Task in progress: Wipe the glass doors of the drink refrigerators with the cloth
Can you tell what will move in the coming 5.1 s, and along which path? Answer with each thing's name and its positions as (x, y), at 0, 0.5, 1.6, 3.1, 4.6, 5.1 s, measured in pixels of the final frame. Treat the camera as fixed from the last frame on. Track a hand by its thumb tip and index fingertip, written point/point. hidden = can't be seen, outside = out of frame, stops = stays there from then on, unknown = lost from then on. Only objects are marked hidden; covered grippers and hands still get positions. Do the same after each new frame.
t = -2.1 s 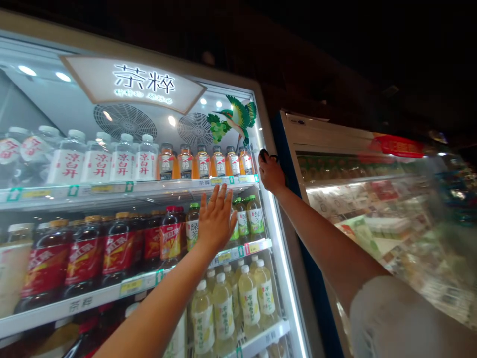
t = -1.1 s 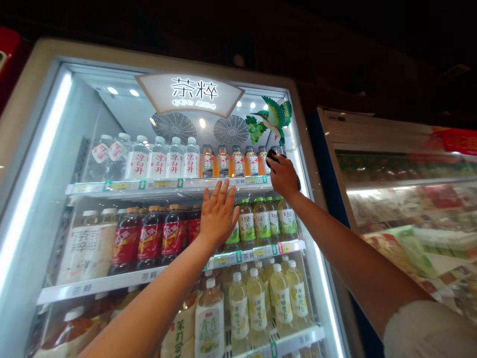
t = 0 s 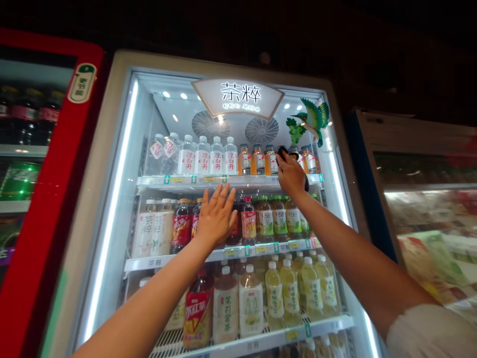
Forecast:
black and yellow cloth: (289, 162) (277, 162) (244, 166) (166, 190) (121, 204) (111, 198)
left hand: (235, 209)/(236, 190) (225, 209)/(225, 189) (188, 217)/(189, 195) (156, 228)/(152, 202) (104, 263)/(110, 233) (101, 270)/(107, 241)
right hand: (279, 168)/(273, 156) (270, 168)/(262, 158) (242, 183)/(231, 171) (161, 204)/(151, 197) (112, 216)/(103, 209) (97, 211)/(92, 204)

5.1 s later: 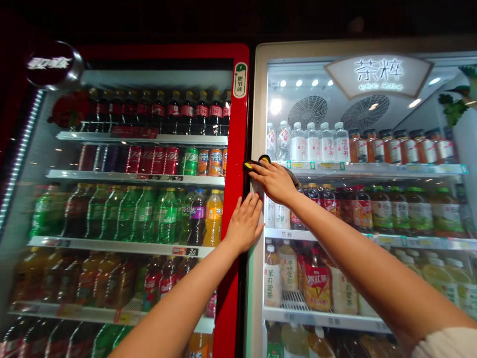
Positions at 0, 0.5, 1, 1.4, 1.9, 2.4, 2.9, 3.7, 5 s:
black and yellow cloth: (265, 167) (264, 136) (268, 174) (268, 196) (270, 242) (273, 301) (284, 225) (382, 250) (422, 272)
left hand: (263, 222)/(261, 201) (260, 209)/(257, 186) (260, 226)/(255, 202) (260, 246)/(255, 219) (250, 276)/(252, 248) (245, 337)/(255, 306) (264, 282)/(262, 252) (299, 286)/(301, 260) (379, 302)/(391, 277)
right hand: (258, 177)/(249, 171) (257, 148)/(247, 140) (261, 184)/(253, 180) (264, 210)/(252, 207) (267, 262)/(252, 257) (270, 328)/(254, 315) (282, 244)/(269, 232) (366, 267)/(362, 240) (418, 287)/(401, 260)

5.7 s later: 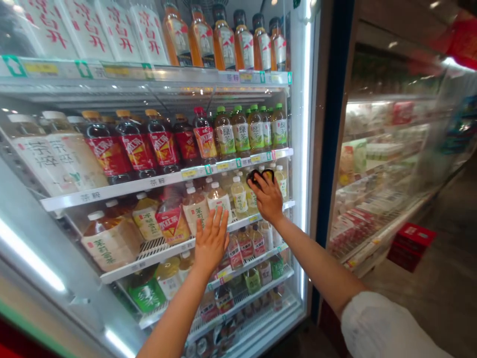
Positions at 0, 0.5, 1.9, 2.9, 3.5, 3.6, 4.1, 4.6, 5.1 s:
black and yellow cloth: (262, 180) (274, 179) (311, 143) (307, 198) (297, 219) (302, 234) (287, 241) (263, 245) (241, 256)
left hand: (227, 232)/(227, 213) (236, 228)/(238, 211) (273, 213)/(278, 193) (274, 237)/(279, 217) (267, 246)/(275, 228) (264, 250)/(274, 232) (256, 267)/(264, 244) (233, 285)/(240, 257) (198, 305)/(210, 271)
right hand: (261, 193)/(250, 180) (270, 191)/(265, 176) (309, 157)/(303, 142) (302, 211)/(295, 200) (293, 226)/(285, 219) (297, 238)/(287, 236) (286, 249)/(274, 246) (263, 258)/(250, 253) (241, 269)/(228, 263)

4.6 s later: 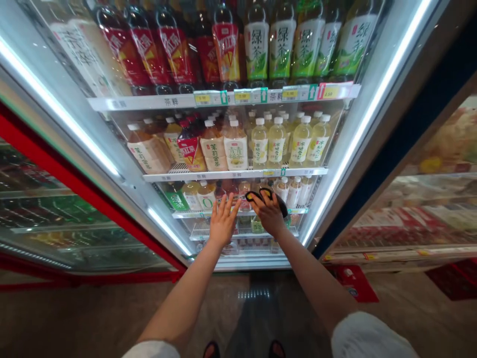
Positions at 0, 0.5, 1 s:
black and yellow cloth: (265, 199) (240, 200) (219, 197)
left hand: (228, 218)/(239, 200) (198, 220)/(210, 201) (174, 225)/(184, 207)
right hand: (261, 209)/(250, 201) (237, 210)/(227, 201) (213, 208)/(204, 197)

